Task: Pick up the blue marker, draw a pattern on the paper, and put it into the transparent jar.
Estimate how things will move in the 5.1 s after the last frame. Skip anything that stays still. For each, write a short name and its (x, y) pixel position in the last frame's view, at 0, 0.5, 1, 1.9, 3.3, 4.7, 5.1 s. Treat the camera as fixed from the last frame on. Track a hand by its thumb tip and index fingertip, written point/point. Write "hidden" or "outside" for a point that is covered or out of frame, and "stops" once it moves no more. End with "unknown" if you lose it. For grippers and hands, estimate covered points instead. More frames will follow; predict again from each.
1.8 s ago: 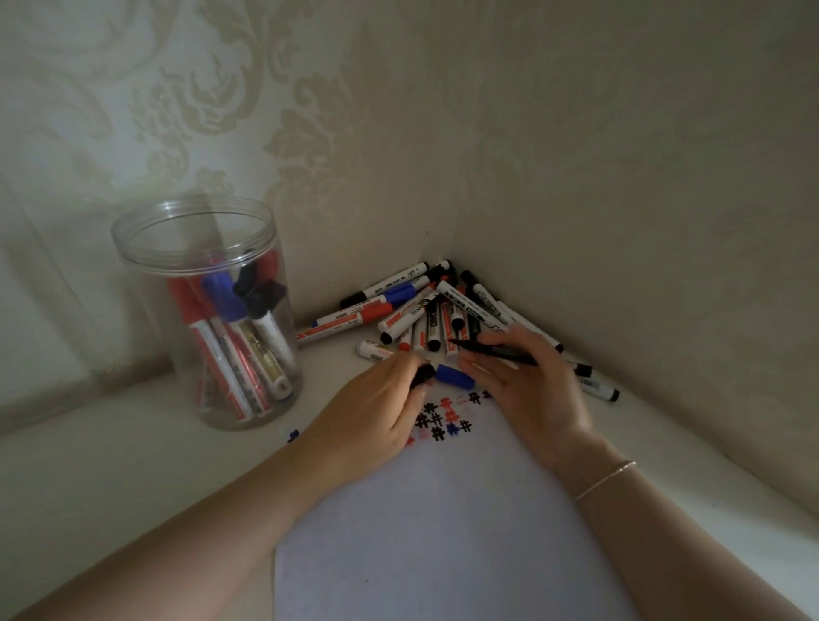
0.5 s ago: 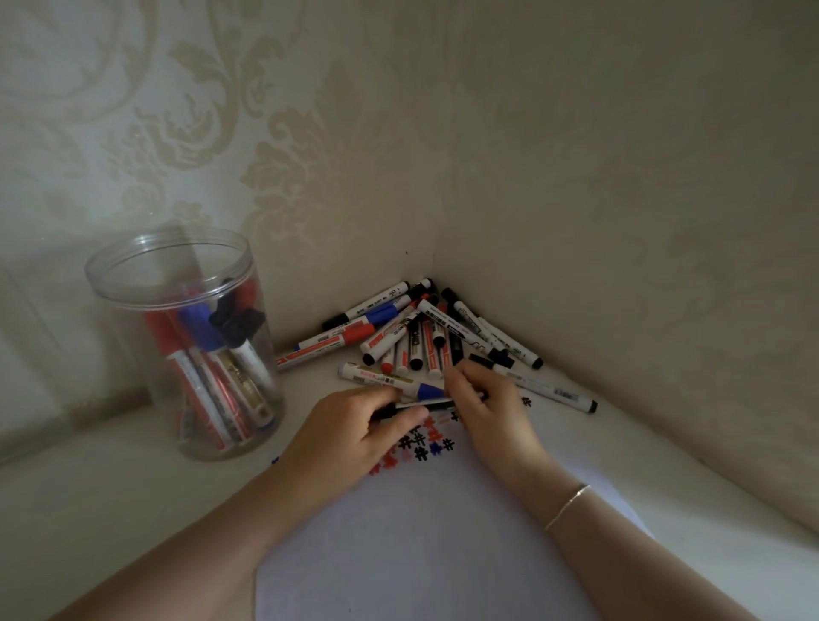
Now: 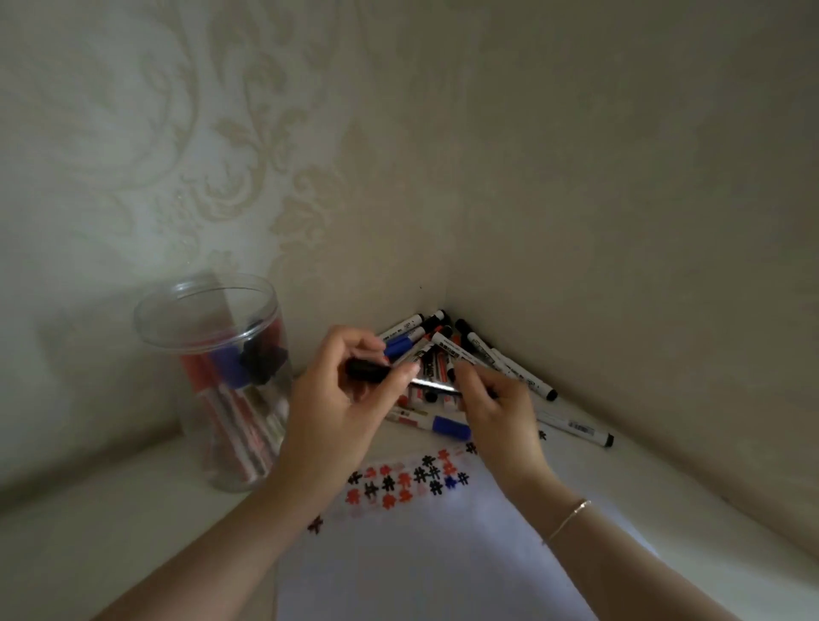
slim black marker: (409, 380) (158, 212) (251, 328) (256, 403) stops
blue marker with gold label: (422, 420) (375, 362) (326, 301) (412, 334) (504, 412) (533, 404) (498, 412)
left hand: (413, 371)/(393, 354) (167, 141)/(158, 133) (273, 268)/(267, 279) (417, 363)/(419, 390) (465, 510)/(464, 441) (454, 467)/(459, 403) (431, 442)/(430, 411)
right hand: (455, 359)/(463, 409) (376, 401)/(371, 372) (306, 272)/(322, 255) (371, 333)/(384, 358) (469, 424)/(489, 431) (475, 394)/(497, 411) (492, 386)/(497, 401)

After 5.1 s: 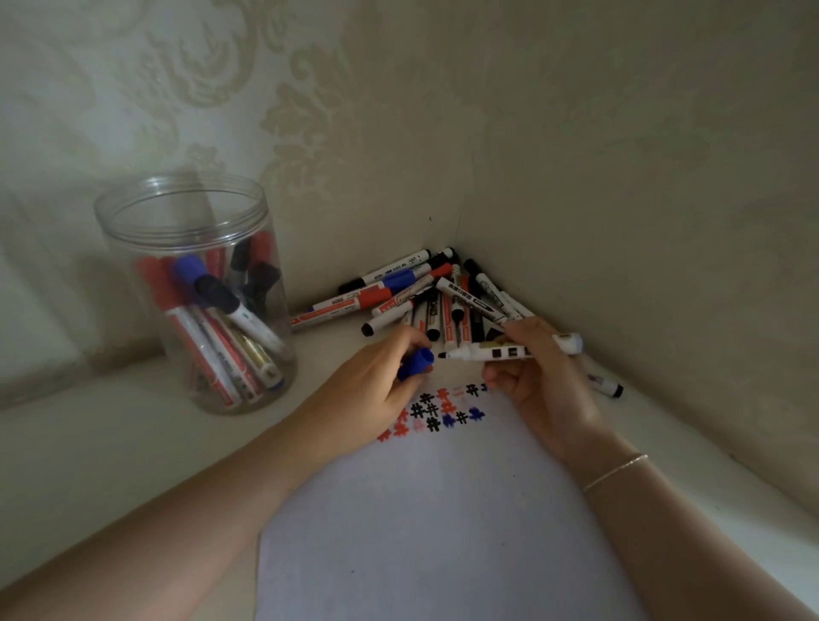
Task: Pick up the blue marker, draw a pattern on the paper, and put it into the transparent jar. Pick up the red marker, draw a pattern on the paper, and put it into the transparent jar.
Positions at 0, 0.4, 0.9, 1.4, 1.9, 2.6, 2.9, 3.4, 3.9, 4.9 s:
blue marker with gold label: (509, 350) (476, 361) (455, 369) (460, 374) (451, 358) (130, 75) (206, 202) hidden hidden (250, 305)
red-capped white marker: (339, 309) (339, 309) (339, 309) (339, 309) (339, 309) (327, 231) (320, 192) (348, 154) (448, 160) (545, 347)
left hand: (431, 379)/(432, 348) (435, 386)/(439, 365) (449, 382)/(439, 365) (466, 383)/(446, 376) (445, 356)/(431, 355) outside (197, 154)/(193, 158) (252, 154)/(254, 163) (410, 184)/(400, 238) (439, 383)/(466, 393)
right hand: (503, 325)/(506, 340) (480, 348)/(482, 354) (481, 332)/(474, 364) (492, 329)/(494, 367) (482, 317)/(481, 353) (318, 316)/(310, 300) (323, 202)/(326, 191) (351, 113)/(364, 120) (374, 177)/(393, 195) (492, 352)/(508, 366)

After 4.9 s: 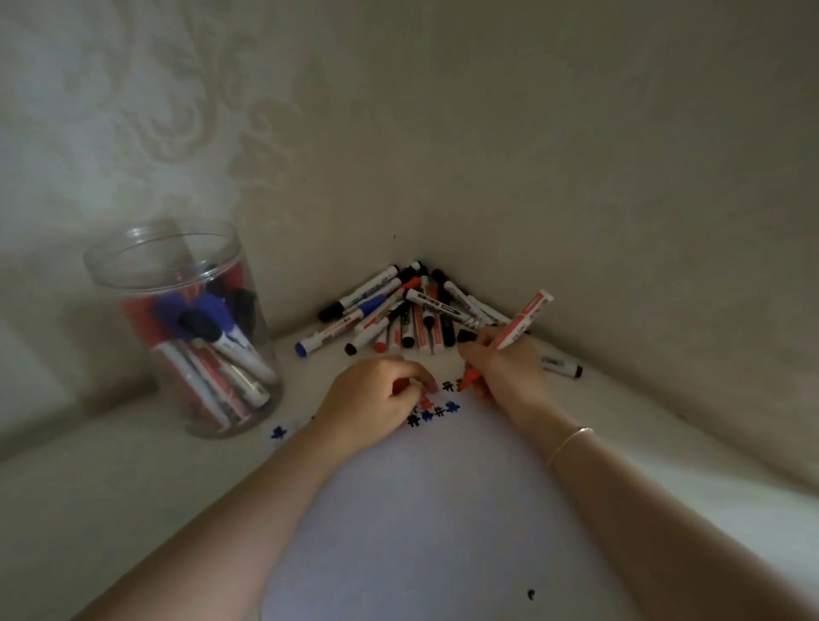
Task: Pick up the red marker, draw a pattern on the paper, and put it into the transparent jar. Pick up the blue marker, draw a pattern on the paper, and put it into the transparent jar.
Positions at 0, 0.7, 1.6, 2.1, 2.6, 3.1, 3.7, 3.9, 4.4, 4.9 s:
red-capped white marker: (507, 338) (503, 341) (493, 333) (503, 346) (467, 362) (428, 362) (187, 56) (73, 74) (164, 215) (205, 344)
blue marker with blue end: (339, 327) (339, 327) (339, 327) (339, 327) (339, 327) (339, 327) (339, 327) (332, 325) (297, 222) (317, 246)
blue marker cap: (371, 305) (371, 305) (371, 305) (371, 305) (371, 305) (371, 305) (371, 305) (354, 297) (293, 268) (295, 291)
left hand: (415, 383)/(442, 389) (419, 388)/(440, 389) (420, 390)/(439, 389) (424, 377)/(430, 323) (436, 387)/(446, 359) (421, 340)/(412, 378) outside/(111, 16) outside (171, 128)/(146, 142) (216, 320)/(214, 318)
right hand: (462, 349)/(476, 360) (467, 356)/(488, 359) (466, 359)/(485, 363) (486, 315)/(467, 335) (451, 347)/(457, 357) (453, 320)/(458, 359) (313, 164)/(305, 195) (320, 332)/(298, 314) (298, 194)/(304, 177) (326, 205)/(341, 194)

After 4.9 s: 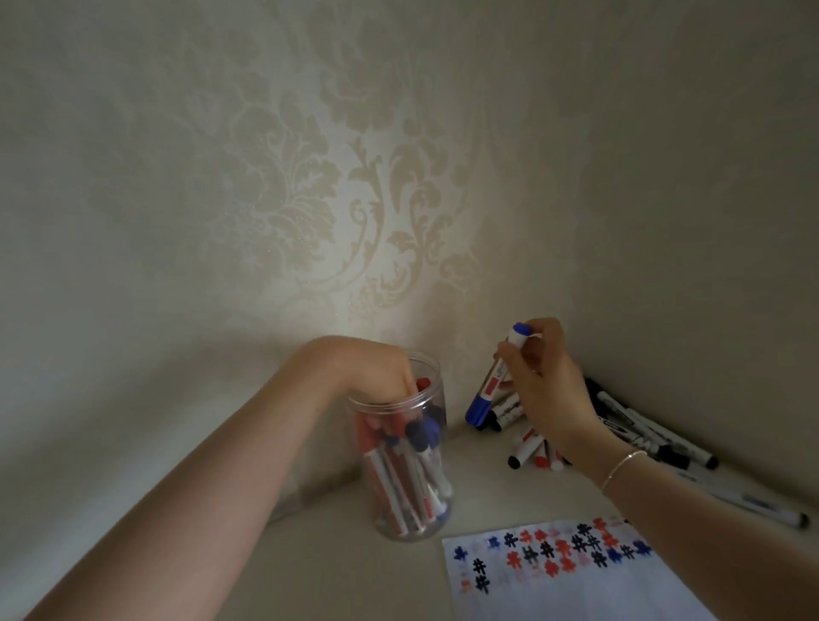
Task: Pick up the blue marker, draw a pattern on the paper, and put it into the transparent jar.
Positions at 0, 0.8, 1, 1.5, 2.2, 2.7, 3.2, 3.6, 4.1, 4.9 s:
red-capped white marker: (407, 455) (405, 463) (404, 465) stops
blue marker with blue end: (499, 374) (595, 360) (604, 372) (715, 398) (715, 478) (715, 476) (705, 479) (704, 477) (716, 464) (653, 492)
blue marker cap: (477, 411) (542, 407) (561, 406) (530, 446) (494, 494) (494, 494) (494, 494) (494, 494) (529, 496) (599, 499)
left hand: (423, 437)/(418, 434) (573, 383)/(573, 381) (598, 395)/(604, 391) (576, 480)/(599, 452) (674, 587)/(653, 494) (680, 588)/(652, 489) (681, 589)/(654, 488) (682, 589)/(656, 492) (515, 481)/(490, 471) (634, 507)/(645, 496)
right hand: (504, 338)/(516, 328) (540, 349)/(570, 365) (553, 366)/(573, 384) (662, 374)/(677, 398) (667, 481)/(682, 486) (662, 484)/(673, 485) (655, 486)/(686, 484) (662, 485)/(692, 489) (695, 445)/(673, 445) (650, 484)/(661, 492)

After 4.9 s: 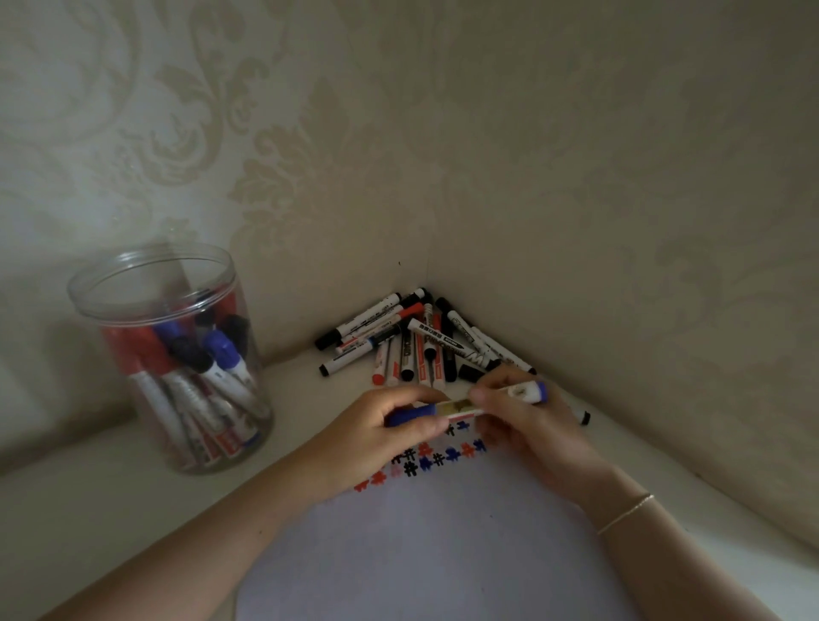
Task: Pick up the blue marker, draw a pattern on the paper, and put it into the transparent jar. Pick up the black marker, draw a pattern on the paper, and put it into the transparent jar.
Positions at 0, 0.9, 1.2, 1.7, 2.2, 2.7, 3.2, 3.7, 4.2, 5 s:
blue marker with blue end: (466, 405) (403, 311) (48, 57) (162, 252) hidden hidden hidden hidden (210, 361) (210, 361)
black-capped white marker: (361, 350) (354, 349) (352, 349) (286, 212) (341, 219) (429, 265) (477, 302) (526, 338) (554, 377) (540, 381)
blue marker cap: (407, 415) (346, 305) outside (139, 187) hidden hidden hidden hidden (192, 339) (192, 339)
black marker cap: hidden hidden hidden (313, 287) (317, 291) hidden hidden hidden (361, 382) (361, 382)
left hand: (447, 420)/(461, 408) (401, 299)/(376, 287) outside (188, 208)/(166, 211) (219, 215)/(205, 237) (413, 307)/(419, 314) (434, 343)/(448, 332) (385, 399)/(401, 374) (482, 486)/(478, 404) (483, 488)/(477, 403)
right hand: (463, 397)/(472, 404) (443, 287)/(436, 318) (342, 340)/(336, 317) (312, 194)/(325, 201) (361, 199)/(378, 193) (376, 266)/(393, 281) (431, 298)/(423, 320) (491, 320)/(488, 331) (508, 377)/(515, 397) (500, 390)/(509, 399)

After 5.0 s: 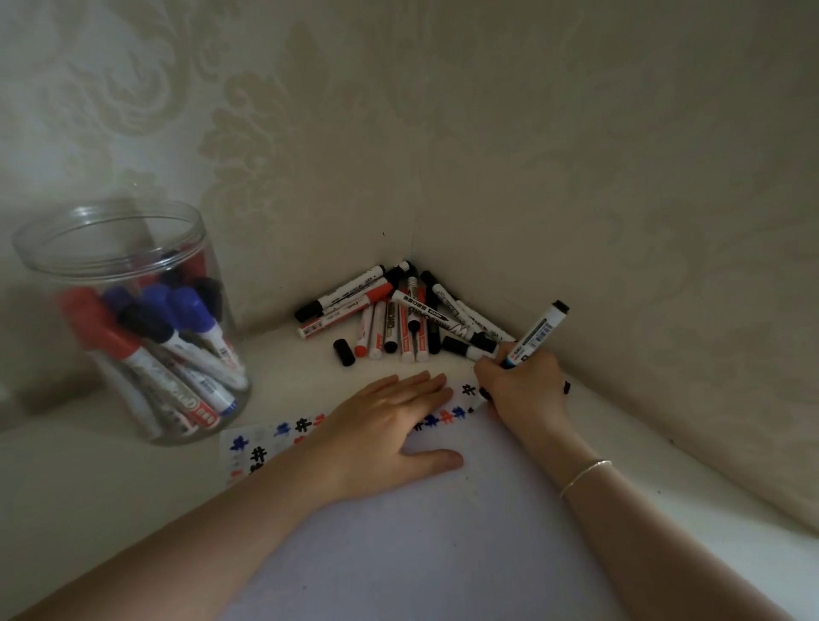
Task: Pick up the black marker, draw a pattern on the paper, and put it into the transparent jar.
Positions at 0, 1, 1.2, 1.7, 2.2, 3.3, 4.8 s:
black-capped white marker: (525, 351) (524, 351) (519, 351) (556, 348) (519, 357) (503, 347) (436, 365)
black marker cap: (343, 352) (343, 352) (343, 352) (343, 352) hidden (395, 349) (367, 360)
left hand: (466, 455)/(462, 374) (467, 455)/(461, 373) (467, 454)/(461, 372) (446, 411)/(442, 362) (375, 366)/(361, 357) (400, 362)/(407, 324) (400, 349)/(399, 365)
right hand: (485, 362)/(494, 370) (472, 365)/(490, 372) (473, 368)/(493, 375) (483, 338)/(506, 359) (496, 326)/(501, 350) (500, 339)/(502, 348) (446, 348)/(471, 384)

